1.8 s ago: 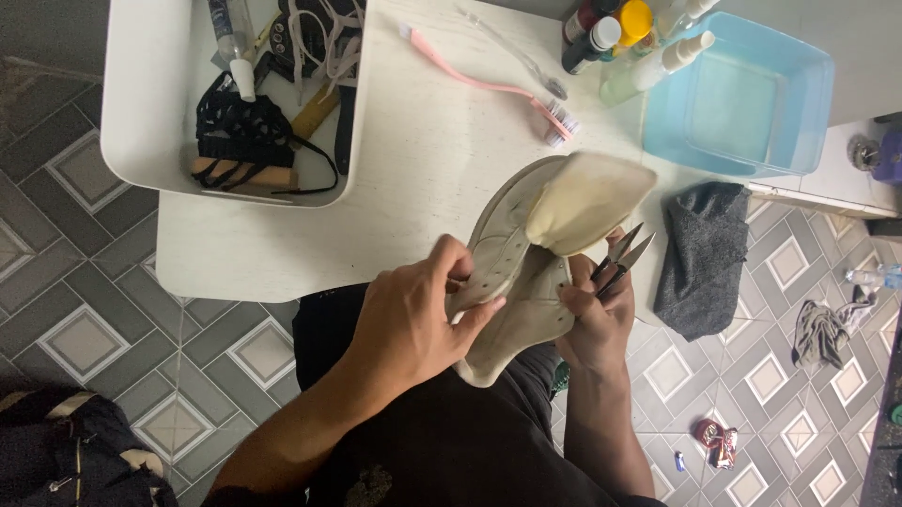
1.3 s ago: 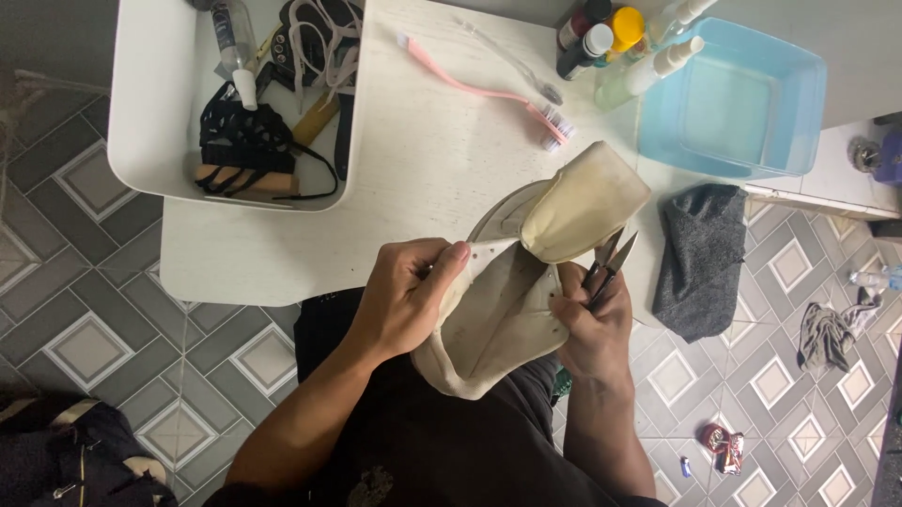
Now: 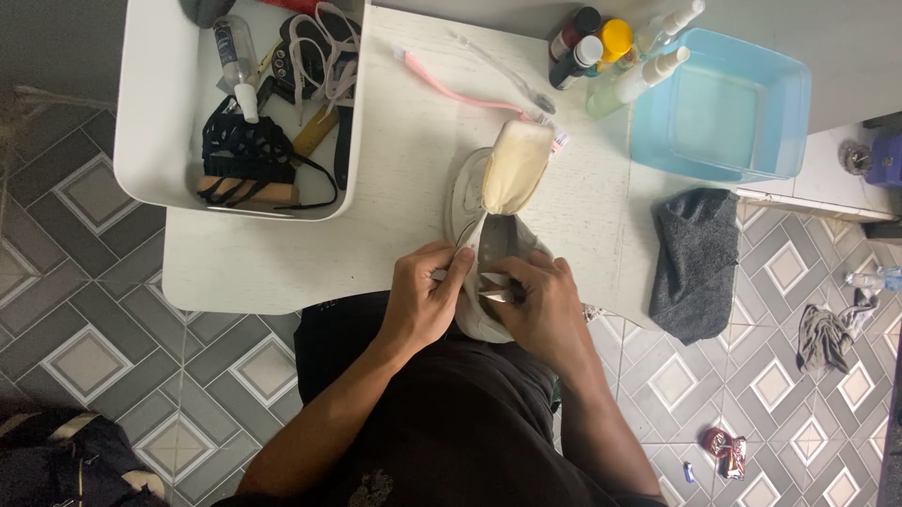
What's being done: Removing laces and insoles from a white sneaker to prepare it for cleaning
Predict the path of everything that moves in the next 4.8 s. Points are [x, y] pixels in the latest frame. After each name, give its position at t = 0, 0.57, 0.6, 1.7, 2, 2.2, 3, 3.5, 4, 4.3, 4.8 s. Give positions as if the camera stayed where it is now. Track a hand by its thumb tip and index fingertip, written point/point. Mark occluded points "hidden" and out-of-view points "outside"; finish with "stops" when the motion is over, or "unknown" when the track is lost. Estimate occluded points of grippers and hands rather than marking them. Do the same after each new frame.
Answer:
white sneaker: [496, 239] [499, 233] [499, 233] [503, 234] [522, 250] [516, 261] [489, 258] [488, 256] [487, 254] [487, 258] [490, 251]
black thread snips: [500, 289] [512, 290] [511, 290] [596, 271] [610, 308] [598, 327] [577, 318] [577, 318] [564, 323] [566, 328] [572, 318]
left hand: [469, 247]/[462, 296] [477, 247]/[478, 283] [477, 247]/[479, 282] [516, 278]/[529, 270] [539, 303]/[534, 301] [537, 317]/[540, 299] [525, 320]/[517, 298] [526, 324]/[512, 292] [518, 291]/[530, 301] [516, 295]/[516, 286] [515, 308]/[503, 274]
right hand: [487, 287]/[489, 273] [494, 287]/[494, 274] [493, 287]/[493, 275] [580, 279]/[588, 253] [597, 328]/[604, 314] [580, 344]/[591, 320] [560, 329]/[577, 304] [557, 317]/[567, 300] [551, 334]/[560, 313] [550, 329]/[557, 325] [558, 322]/[554, 302]

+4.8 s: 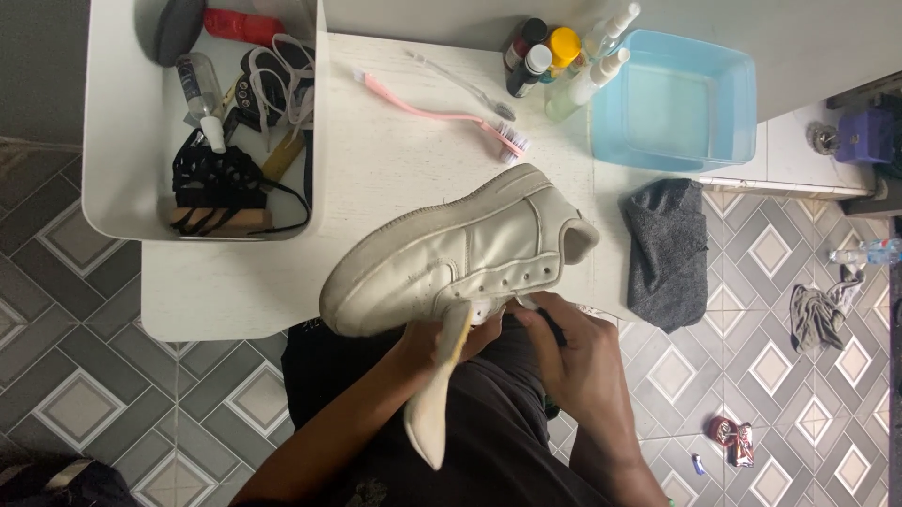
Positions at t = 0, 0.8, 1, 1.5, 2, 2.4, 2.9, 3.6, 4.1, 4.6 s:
white sneaker: [461, 256] [466, 256] [461, 250] [464, 248] [468, 249] [462, 246] [463, 251] [466, 257] [461, 271] [477, 239]
black thread snips: [540, 313] [583, 263] [581, 260] [577, 262] [573, 261] [575, 263] [576, 268] [569, 273] [577, 307] [622, 339]
off-white insole: hidden [504, 267] [516, 271] [514, 270] [513, 268] [506, 269] [489, 278] [443, 95] [377, 99] [377, 99]
left hand: [492, 309]/[475, 278] [502, 284]/[469, 306] [483, 270]/[475, 278] [471, 281]/[472, 262] [475, 261]/[483, 244] [483, 271]/[486, 256] [483, 271]/[477, 269] [448, 96]/[421, 4] [459, 318]/[470, 306] [467, 299]/[479, 295]
right hand: [526, 318]/[522, 298] [551, 265]/[547, 254] [553, 269]/[548, 254] [549, 271]/[544, 253] [548, 269]/[541, 251] [550, 268]/[543, 252] [548, 271]/[546, 254] [544, 284]/[555, 242] [557, 294]/[572, 282] [583, 302]/[605, 297]

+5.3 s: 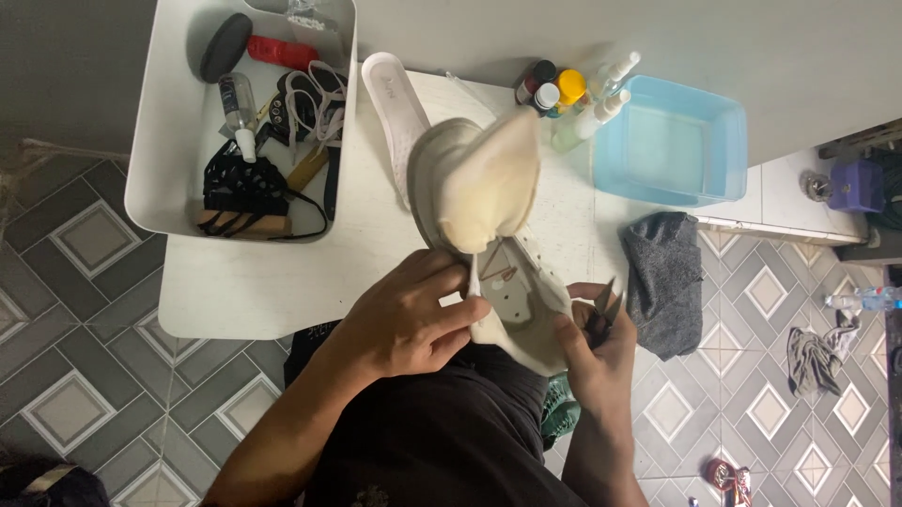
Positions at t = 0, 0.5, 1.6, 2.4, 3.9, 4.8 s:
white sneaker: [493, 253] [502, 258] [487, 234] [554, 181] [474, 244] [483, 273]
black thread snips: [603, 315] [612, 317] [581, 327] [632, 302] [610, 323] [580, 285]
left hand: [470, 317]/[478, 306] [472, 311]/[501, 308] [463, 292]/[435, 200] [522, 270]/[498, 144] [403, 217]/[459, 193] [442, 257]/[471, 236]
right hand: [560, 322]/[564, 293] [564, 301]/[568, 293] [541, 295]/[545, 289] [595, 280]/[590, 274] [571, 315]/[570, 301] [536, 286]/[555, 238]

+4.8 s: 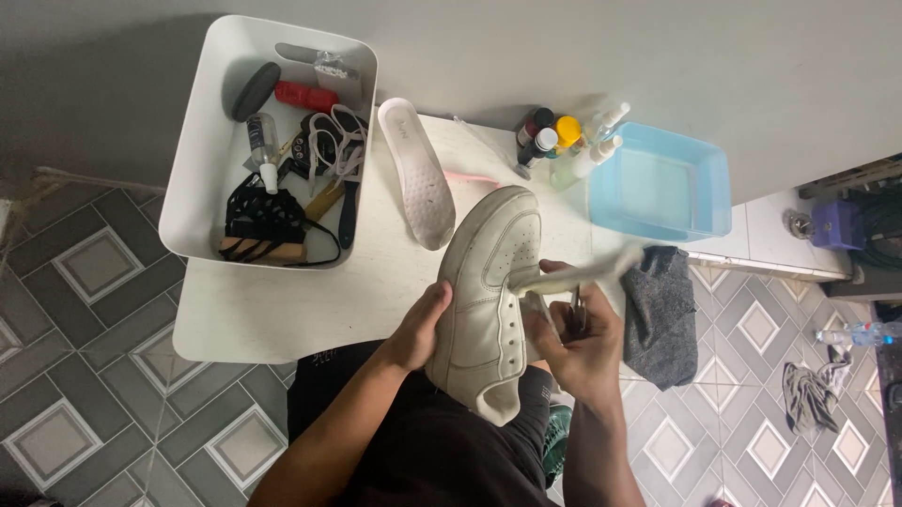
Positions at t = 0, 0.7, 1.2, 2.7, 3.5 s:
white sneaker: [486, 303] [483, 313] [497, 321] [496, 334] [493, 332]
black thread snips: [576, 313] [575, 333] [541, 311] [562, 322] hidden
left hand: [447, 288]/[473, 269] [463, 273]/[484, 268] [477, 320]/[485, 280] [471, 303]/[494, 291] [484, 313]/[493, 298]
right hand: [536, 314]/[552, 270] [531, 318]/[535, 293] [529, 325]/[526, 294] [535, 341]/[525, 328] [497, 375]/[491, 337]

